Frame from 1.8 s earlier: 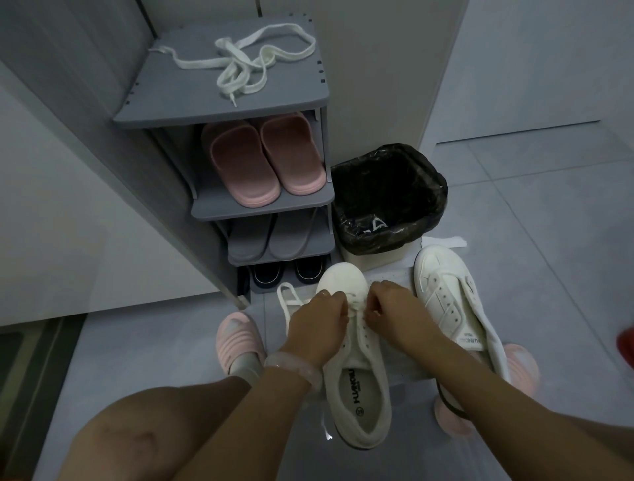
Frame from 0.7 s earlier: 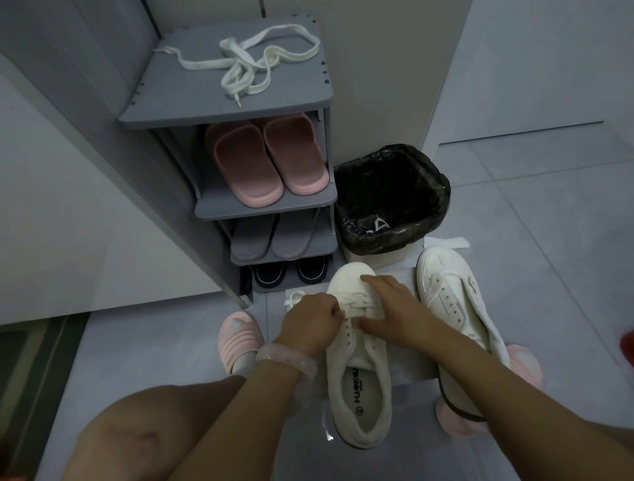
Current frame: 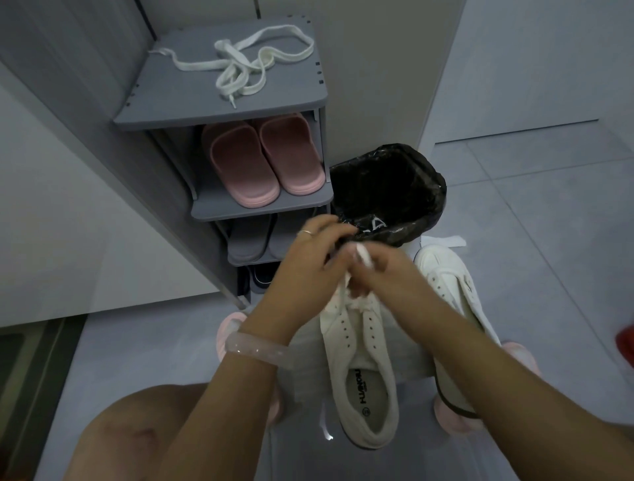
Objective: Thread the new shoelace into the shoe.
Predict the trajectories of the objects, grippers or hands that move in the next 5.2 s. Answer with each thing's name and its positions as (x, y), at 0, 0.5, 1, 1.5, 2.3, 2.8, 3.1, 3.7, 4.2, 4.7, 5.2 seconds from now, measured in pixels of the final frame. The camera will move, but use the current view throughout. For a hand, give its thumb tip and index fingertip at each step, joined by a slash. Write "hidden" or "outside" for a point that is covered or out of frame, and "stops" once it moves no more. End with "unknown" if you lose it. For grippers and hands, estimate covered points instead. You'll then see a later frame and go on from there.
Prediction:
white flat shoelace: (355, 283) (385, 311) (364, 277) (393, 262) (371, 298) (376, 282) (375, 283) (400, 290) (349, 299) (359, 308) (395, 296)
left hand: (347, 238)/(354, 224) (315, 291)/(319, 288) (335, 272)/(334, 272) (336, 297)/(330, 318) (321, 303)/(324, 316) (331, 306)/(330, 316) (352, 313)/(347, 315) (349, 315)/(346, 302) (314, 243)/(314, 265) (361, 331)/(345, 333) (344, 328)/(329, 330)
right hand: (341, 260)/(335, 268) (458, 263)/(474, 273) (385, 235)/(379, 226) (477, 179)/(459, 166) (386, 274)/(373, 254) (347, 315)/(335, 305) (346, 309)/(342, 313) (507, 186)/(503, 182) (365, 304)/(370, 297) (372, 307)/(387, 316) (517, 232)/(528, 245)

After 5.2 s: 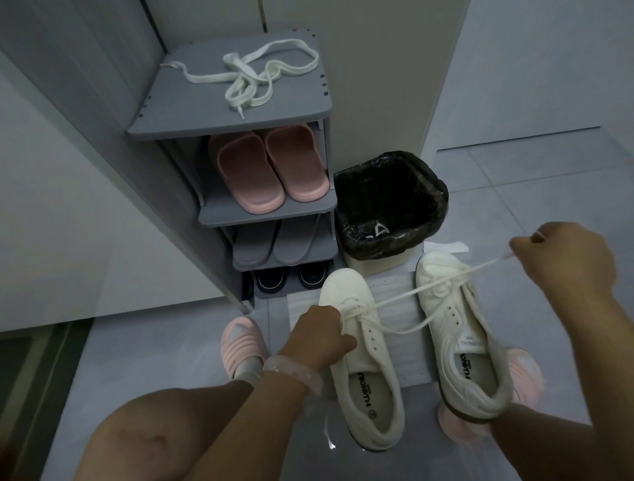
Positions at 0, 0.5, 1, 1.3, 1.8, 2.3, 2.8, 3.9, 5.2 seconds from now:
white flat shoelace: (398, 301) (368, 312) (369, 317) (368, 315) (377, 312) (375, 301) (375, 303) (348, 312) (337, 297)
left hand: (348, 333)/(334, 335) (350, 307)/(343, 305) (333, 303)/(336, 302) (352, 311)/(339, 306) (355, 313)/(339, 303) (336, 307)/(341, 301) (348, 297)/(349, 289) (291, 285)/(286, 289) (273, 208)/(283, 217)
right hand: (519, 239)/(530, 252) (377, 307)/(383, 308) (377, 308)/(385, 315) (377, 306)/(385, 314) (398, 298)/(406, 305) (385, 281)/(383, 281) (395, 283)/(389, 283) (392, 306)/(384, 308) (364, 321)/(358, 303)

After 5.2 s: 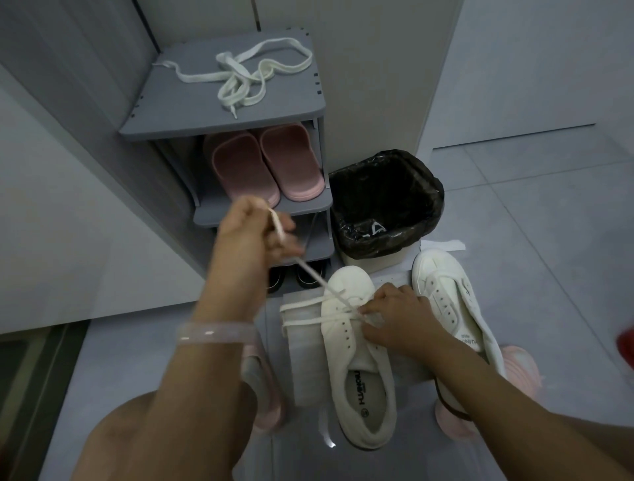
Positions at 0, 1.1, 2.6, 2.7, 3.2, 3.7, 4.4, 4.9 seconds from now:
white flat shoelace: (332, 296) (360, 305) (360, 310) stops
left hand: (267, 208)/(276, 216) (356, 312)/(351, 324) (353, 307)/(350, 303) (361, 315)/(360, 307) (365, 316)/(362, 312) (366, 314)/(358, 322) (360, 312)/(353, 324) (359, 313)/(353, 323)
right hand: (360, 320)/(354, 301) (392, 280)/(389, 278) (374, 307)/(391, 319) (374, 310)/(383, 318) (375, 308)/(375, 307) (378, 311)/(379, 309) (379, 318)/(376, 317) (381, 318)/(381, 317)

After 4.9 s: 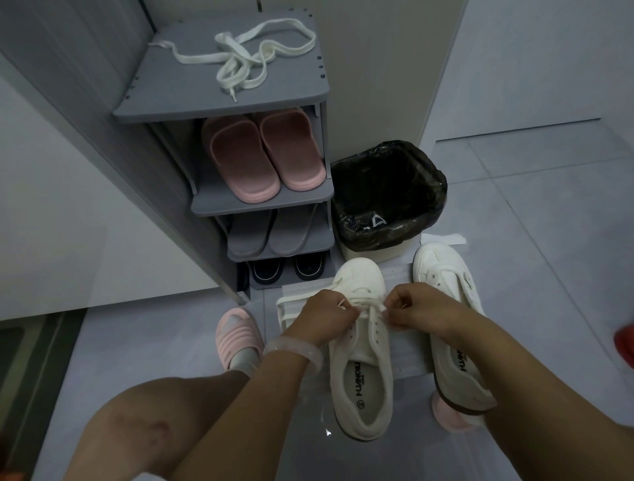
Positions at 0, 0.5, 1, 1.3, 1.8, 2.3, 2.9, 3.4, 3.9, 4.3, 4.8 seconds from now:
white flat shoelace: (361, 303) (358, 302) (357, 299) (365, 276) (378, 309) (382, 288) (380, 286) (384, 272) (387, 270) (372, 298) (371, 303)
left hand: (359, 305)/(353, 315) (357, 302)/(351, 311) (369, 284)/(365, 289) (323, 249)/(322, 225) (330, 283)/(334, 281) (329, 286)/(338, 288) (365, 270)/(363, 279) (322, 300)/(320, 319) (327, 325)/(322, 336) (338, 308)/(340, 310) (336, 300)/(330, 312)
right hand: (381, 311)/(381, 310) (369, 313)/(372, 287) (355, 319)/(353, 288) (410, 229)/(397, 240) (429, 273)/(434, 255) (405, 221)/(400, 209) (377, 231)/(365, 228) (432, 199)/(424, 179) (448, 197)/(450, 180) (395, 285)/(376, 281) (394, 295)/(383, 288)

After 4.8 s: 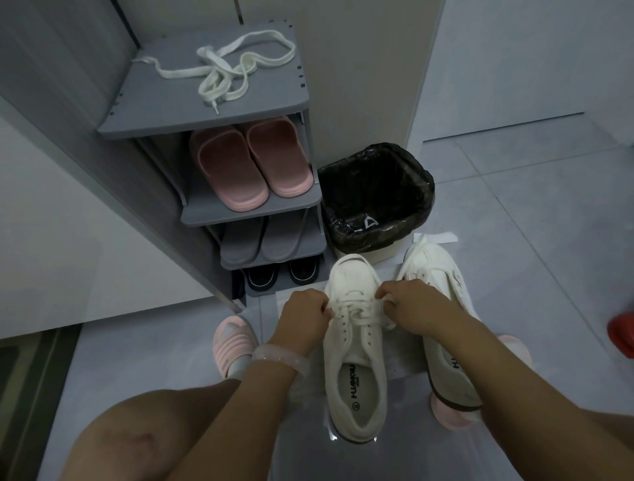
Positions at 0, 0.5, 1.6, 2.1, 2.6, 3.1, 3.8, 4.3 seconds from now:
white flat shoelace: (363, 304) (361, 296) (363, 293) (363, 295) (369, 296) (371, 297) (348, 310) (384, 287)
left hand: (328, 304)/(322, 316) (340, 311)/(326, 316) (346, 317)/(336, 327) (346, 296)/(349, 297) (337, 279)/(327, 278) (347, 266)/(343, 269) (316, 301)/(308, 297) (337, 327)/(326, 337)
right hand: (385, 296)/(374, 289) (350, 309)/(352, 305) (346, 317)/(341, 316) (345, 311)/(342, 322) (351, 325)/(344, 327) (355, 329)/(344, 327) (355, 310)/(350, 319) (535, 172)/(495, 196)

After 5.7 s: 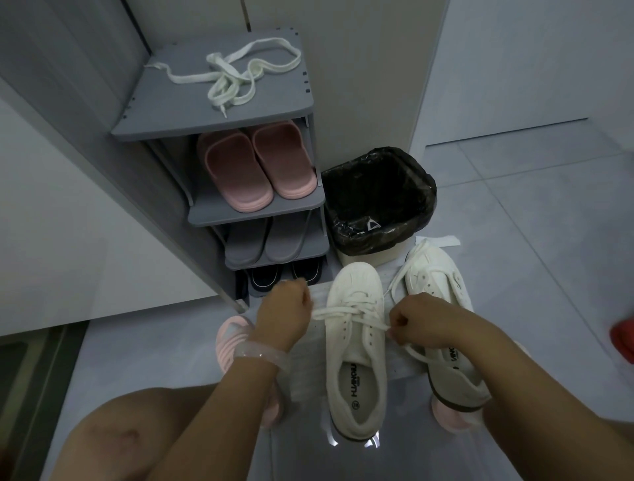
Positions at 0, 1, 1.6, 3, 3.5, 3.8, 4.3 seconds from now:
white flat shoelace: (357, 316) (384, 284) (388, 262) (369, 304) stops
left hand: (312, 290)/(307, 297) (352, 329)/(343, 334) (375, 315)/(376, 310) (347, 291)/(348, 295) (364, 327)/(370, 322) stops
right hand: (386, 331)/(401, 341) (441, 211)/(429, 231) (414, 201)/(405, 225) (413, 289)/(398, 290) (387, 317)/(379, 317) (381, 310)/(376, 309) (377, 312)/(373, 311)

